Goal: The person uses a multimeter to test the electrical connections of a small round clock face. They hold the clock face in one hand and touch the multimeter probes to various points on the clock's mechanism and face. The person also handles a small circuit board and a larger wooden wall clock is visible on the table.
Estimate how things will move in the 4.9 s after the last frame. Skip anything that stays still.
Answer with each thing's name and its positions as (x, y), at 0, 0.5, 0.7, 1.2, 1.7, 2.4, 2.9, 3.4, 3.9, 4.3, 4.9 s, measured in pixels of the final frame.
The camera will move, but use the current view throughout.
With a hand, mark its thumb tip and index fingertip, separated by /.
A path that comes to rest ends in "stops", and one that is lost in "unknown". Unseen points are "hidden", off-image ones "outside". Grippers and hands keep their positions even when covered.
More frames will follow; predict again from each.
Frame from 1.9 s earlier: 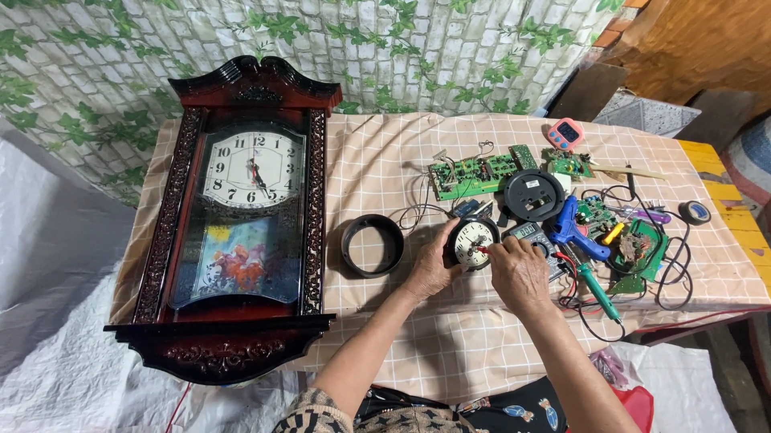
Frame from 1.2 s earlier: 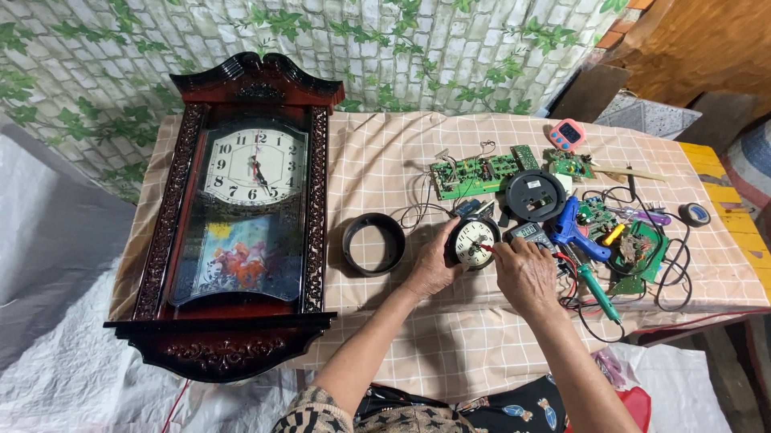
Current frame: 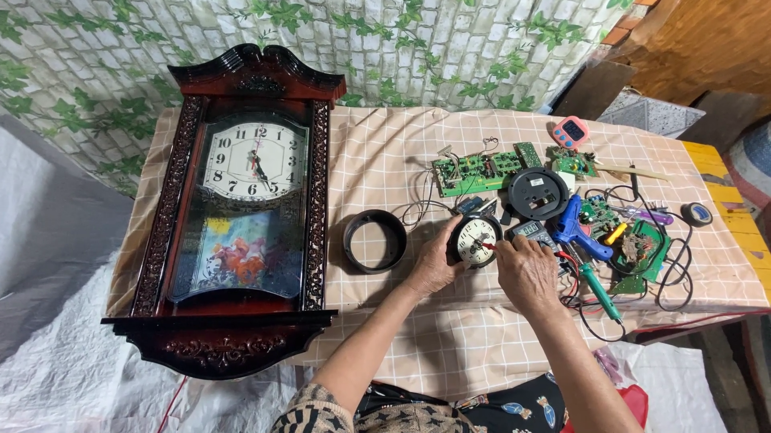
right hand: (497, 252)/(499, 251) (498, 247)/(503, 252) (497, 246)/(502, 250) (494, 244)/(500, 252) (512, 256)/(510, 249) (502, 256)/(503, 253) stops

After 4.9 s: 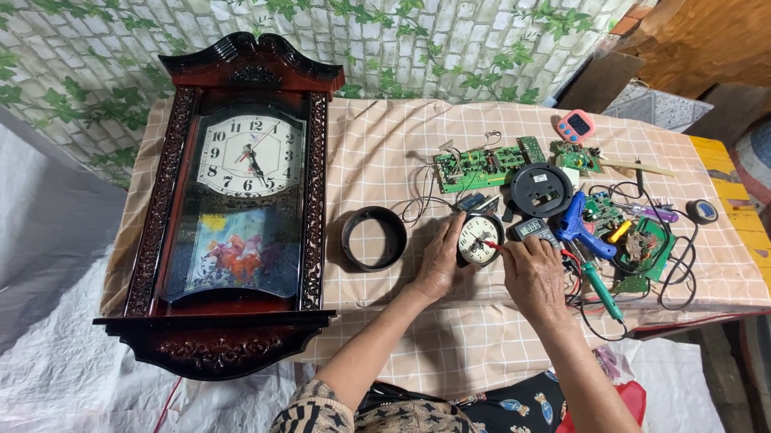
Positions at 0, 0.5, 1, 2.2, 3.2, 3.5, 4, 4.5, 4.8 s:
left hand: (477, 269)/(465, 209) (479, 269)/(465, 208) (480, 269)/(465, 208) (495, 252)/(495, 233) (503, 246)/(502, 240) (506, 249)/(501, 245) stops

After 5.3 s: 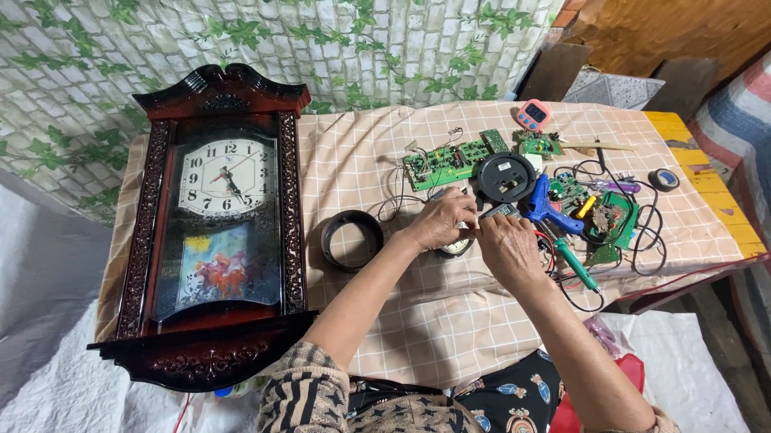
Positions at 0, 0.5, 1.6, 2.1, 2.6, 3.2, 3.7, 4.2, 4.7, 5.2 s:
left hand: (478, 236)/(470, 233) (475, 235)/(469, 232) (474, 236)/(469, 232) (469, 236)/(468, 231) (468, 235)/(466, 233) (468, 237)/(466, 234) (470, 238)/(469, 236) (469, 239)/(470, 237) (466, 235)/(471, 236) (432, 226)/(428, 204)
right hand: (478, 235)/(485, 233) (479, 233)/(484, 234) (479, 239)/(483, 232) (480, 236)/(485, 236) (477, 237)/(483, 237) (478, 237)/(484, 239) (477, 237)/(483, 237) (477, 237)/(485, 239) (481, 238)/(488, 242) (485, 246)/(490, 249)

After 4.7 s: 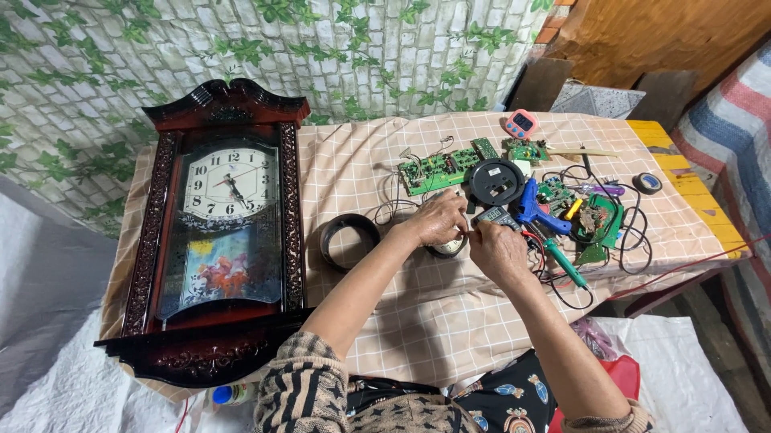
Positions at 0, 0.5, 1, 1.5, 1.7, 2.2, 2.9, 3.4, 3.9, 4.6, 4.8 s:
red multimeter probe: (469, 235) (466, 236) (465, 243) (466, 246) (469, 245) (535, 236) (560, 206) (552, 206) stops
left hand: (459, 233)/(463, 234) (426, 224)/(422, 203) (435, 233)/(436, 214) (435, 232)/(428, 203) (436, 233)/(426, 205) (433, 233)/(431, 214) (432, 241)/(426, 215) stops
right hand: (473, 236)/(480, 240) (477, 242)/(482, 245) (475, 251)/(473, 249) (479, 254)/(474, 251) (483, 254)/(479, 251) (536, 240)/(538, 237) (568, 218)/(574, 210) (563, 220)/(565, 214) (506, 233)/(511, 226) (508, 235)/(506, 229) (507, 235)/(505, 227)

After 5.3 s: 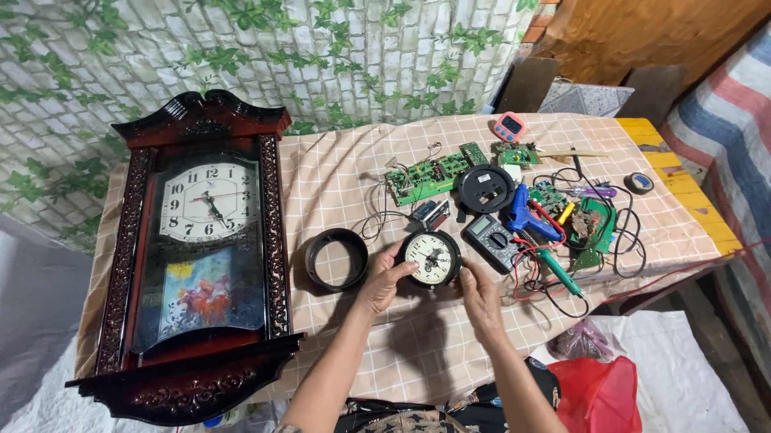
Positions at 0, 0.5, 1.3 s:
small round clock with white face and black rim: (429, 259) (421, 257) (411, 250)
left hand: (422, 264)/(418, 236) (407, 240)/(419, 239) (384, 236)/(399, 230)
right hand: (466, 269)/(459, 258) (461, 271)/(450, 260) (448, 281)/(447, 278)

